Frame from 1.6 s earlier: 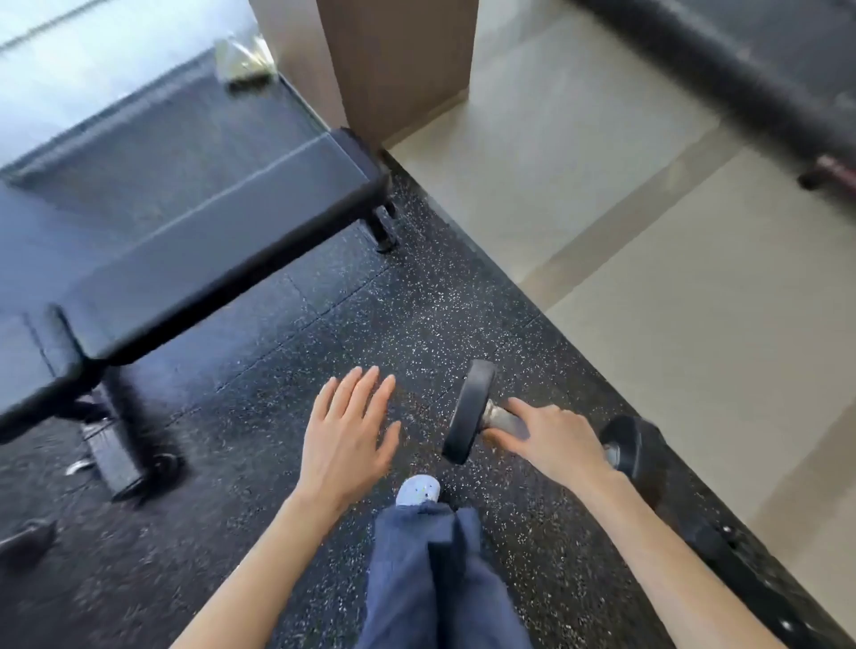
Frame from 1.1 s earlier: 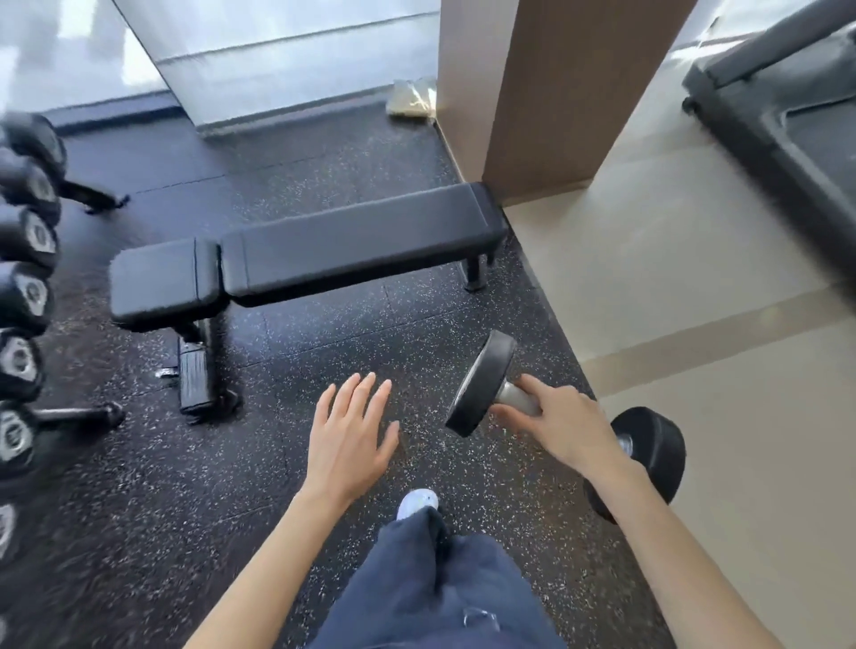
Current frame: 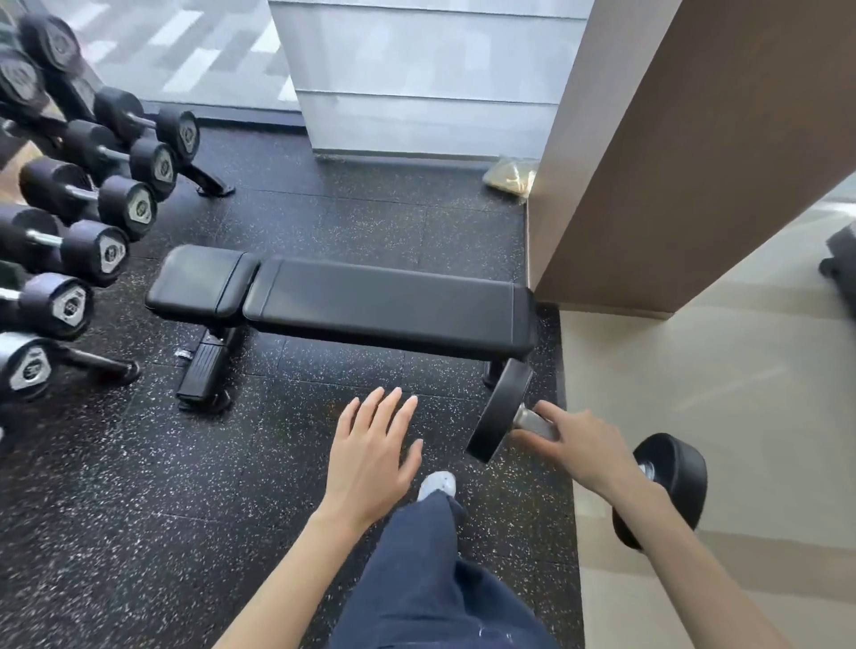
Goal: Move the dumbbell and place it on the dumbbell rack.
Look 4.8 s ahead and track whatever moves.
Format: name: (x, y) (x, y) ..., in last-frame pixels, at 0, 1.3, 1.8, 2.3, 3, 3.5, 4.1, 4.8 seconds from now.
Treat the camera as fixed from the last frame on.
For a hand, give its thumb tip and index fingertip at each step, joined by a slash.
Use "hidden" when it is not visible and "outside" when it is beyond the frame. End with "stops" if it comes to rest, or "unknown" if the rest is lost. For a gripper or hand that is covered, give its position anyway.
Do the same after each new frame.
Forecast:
black 2 kg dumbbell: (584, 448) (621, 174) (589, 155) (559, 100) (534, 77) (468, 40) (401, 25) outside
left hand: (416, 440)/(407, 409) (536, 227)/(513, 231) (521, 208)/(497, 216) (535, 156)/(512, 170) (513, 119)/(491, 135) (426, 87)/(409, 94) (348, 70)/(333, 67) (283, 10)/(270, 12)
right hand: (515, 436)/(535, 427) (584, 190)/(593, 185) (559, 173)/(561, 171) (546, 115)/(540, 119) (517, 90)/(516, 94) (443, 48)/(446, 56) (376, 35)/(386, 40) outside

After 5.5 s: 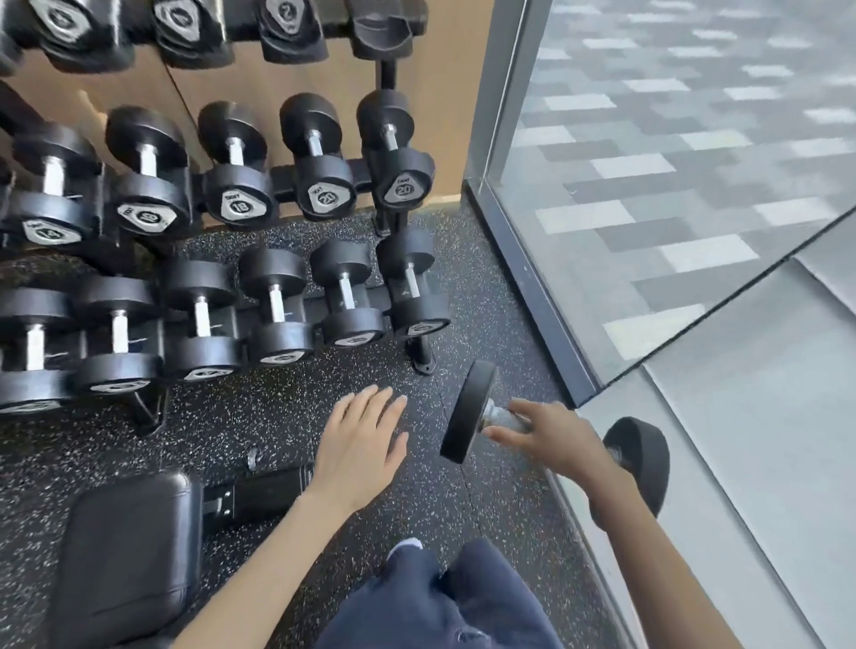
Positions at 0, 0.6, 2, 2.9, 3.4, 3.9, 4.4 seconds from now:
black 2 kg dumbbell: (548, 439) (530, 247) (466, 27) outside outside outside outside
left hand: (400, 430)/(396, 403) (425, 282)/(409, 278) (426, 72)/(407, 81) (399, 26)/(382, 36) (382, 34)/(366, 44) (389, 35)/(373, 49) (385, 27)/(368, 34)
right hand: (483, 432)/(505, 428) (482, 256)/(490, 256) (448, 37)/(437, 46) outside outside outside outside

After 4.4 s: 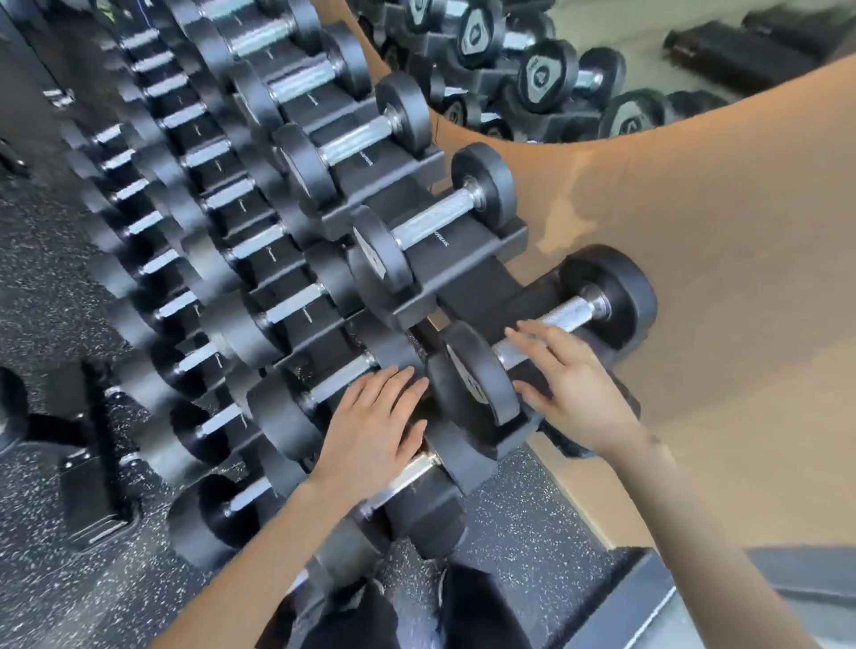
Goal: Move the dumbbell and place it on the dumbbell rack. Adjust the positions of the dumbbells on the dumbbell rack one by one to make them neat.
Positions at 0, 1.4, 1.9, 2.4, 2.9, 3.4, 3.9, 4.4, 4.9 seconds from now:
left hand: (420, 419)/(414, 388) outside/(226, 620) (253, 495)/(299, 457) (367, 386)/(407, 354) (481, 377)/(497, 347) (460, 348)/(472, 333) (450, 339)/(468, 327) (461, 354)/(478, 338) (357, 276)/(379, 233)
right hand: (519, 385)/(513, 336) outside (336, 564)/(391, 521) (429, 444)/(486, 411) (480, 413)/(519, 406) (483, 404)/(517, 387) (481, 391)/(520, 352) (484, 411)/(513, 399) (430, 365)/(491, 331)

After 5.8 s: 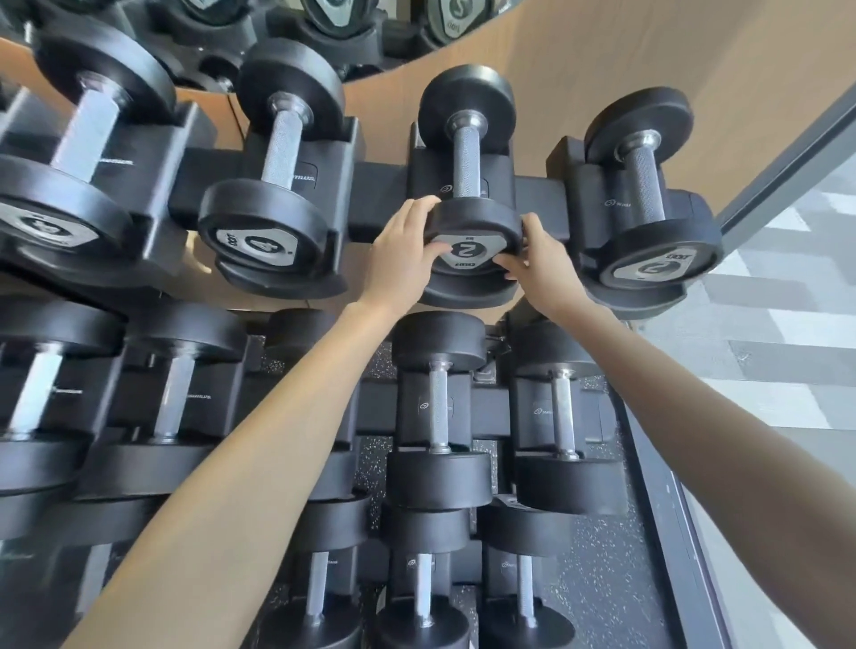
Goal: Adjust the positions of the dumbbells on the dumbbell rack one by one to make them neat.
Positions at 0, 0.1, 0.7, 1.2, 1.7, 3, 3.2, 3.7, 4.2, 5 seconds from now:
left hand: (446, 238)/(432, 198) (439, 244)/(420, 210) (468, 231)/(471, 194) (434, 246)/(419, 217) (420, 241)/(407, 215) (382, 304)/(368, 255) (341, 380)/(318, 318) (243, 401)/(218, 337) (239, 273)/(202, 198) (249, 254)/(237, 182)
right hand: (498, 256)/(515, 245) (499, 249)/(515, 233) (493, 262)/(507, 241) (484, 260)/(495, 228) (493, 246)/(497, 214) (544, 309)/(560, 253) (505, 355)/(518, 293) (402, 372)/(393, 309) (275, 229)/(268, 164) (294, 236)/(297, 184)

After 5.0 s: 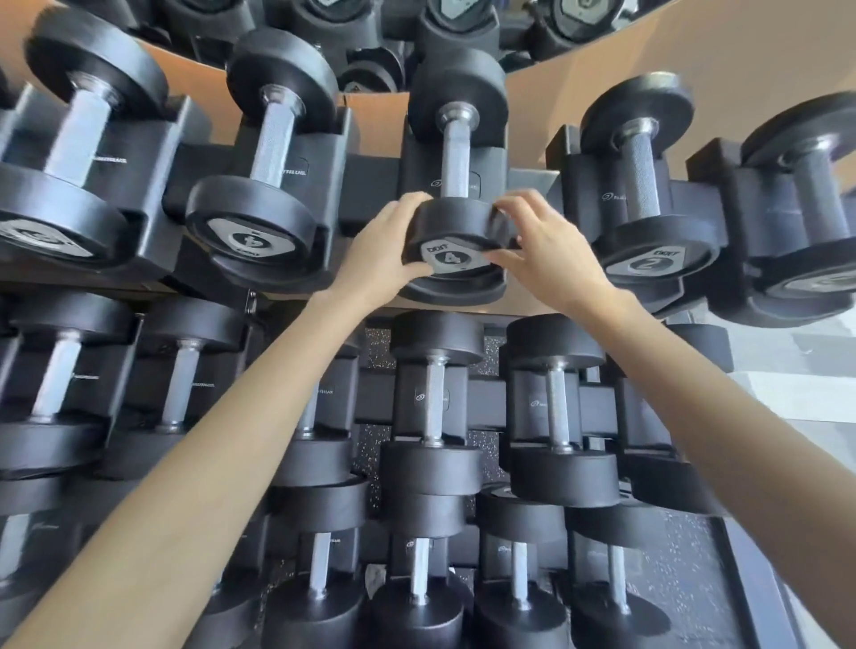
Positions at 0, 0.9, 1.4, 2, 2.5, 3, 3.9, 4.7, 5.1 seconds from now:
left hand: (433, 266)/(428, 195) (421, 264)/(411, 219) (330, 311)/(334, 261) (228, 264)/(188, 181) (225, 234)/(232, 167) (242, 259)/(227, 202) (224, 229)/(238, 177) (214, 238)/(218, 170) (96, 299)/(85, 242)
right hand: (489, 250)/(495, 199) (487, 269)/(494, 219) (486, 277)/(501, 208) (298, 261)/(297, 192) (294, 232)/(301, 189) (261, 226)/(270, 172) (306, 248)/(306, 200) (291, 249)/(299, 197) (274, 285)/(280, 214)

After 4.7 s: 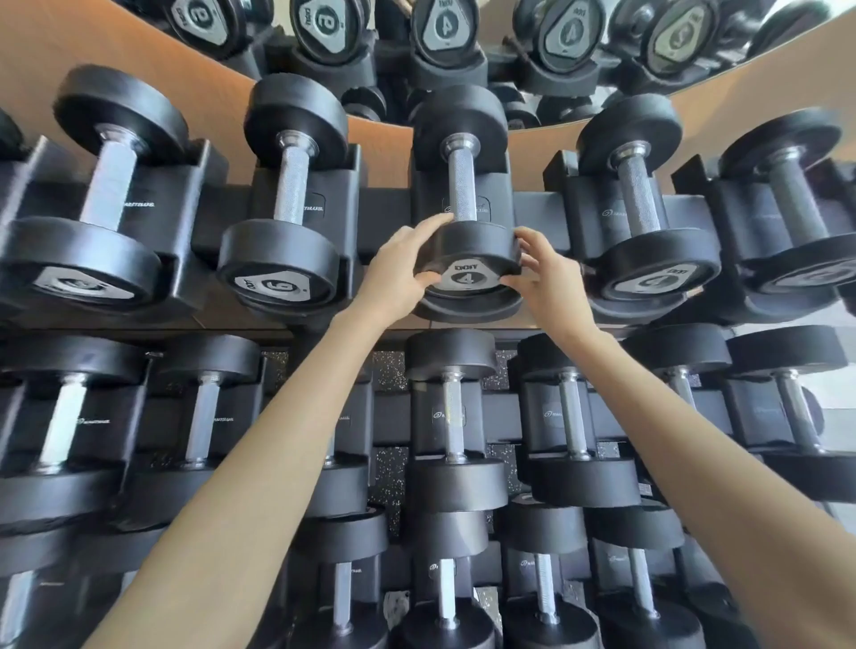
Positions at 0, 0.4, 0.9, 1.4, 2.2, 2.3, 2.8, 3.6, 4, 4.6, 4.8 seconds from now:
black 6 kg dumbbell: (292, 186) (292, 186) (292, 186) (288, 187) (295, 188) (295, 187) (304, 184) (373, 171) (373, 171) (373, 171) (31, 182)
left hand: (439, 276)/(450, 214) (360, 341)/(350, 289) (241, 385)/(212, 323) (259, 304)/(228, 212) (263, 298)/(261, 204) (277, 303)/(255, 217) (257, 288)/(288, 204) (182, 323)/(170, 259) (60, 388)/(35, 318) (45, 320)/(1, 241) (58, 301)/(21, 222)
right hand: (505, 282)/(513, 233) (513, 316)/(529, 251) (385, 363)/(375, 297) (284, 270)/(271, 212) (309, 282)/(314, 224) (296, 278)/(291, 209) (317, 288)/(340, 241) (320, 315)/(315, 256) (241, 381)/(229, 320) (49, 271)/(35, 202) (68, 264)/(50, 203)

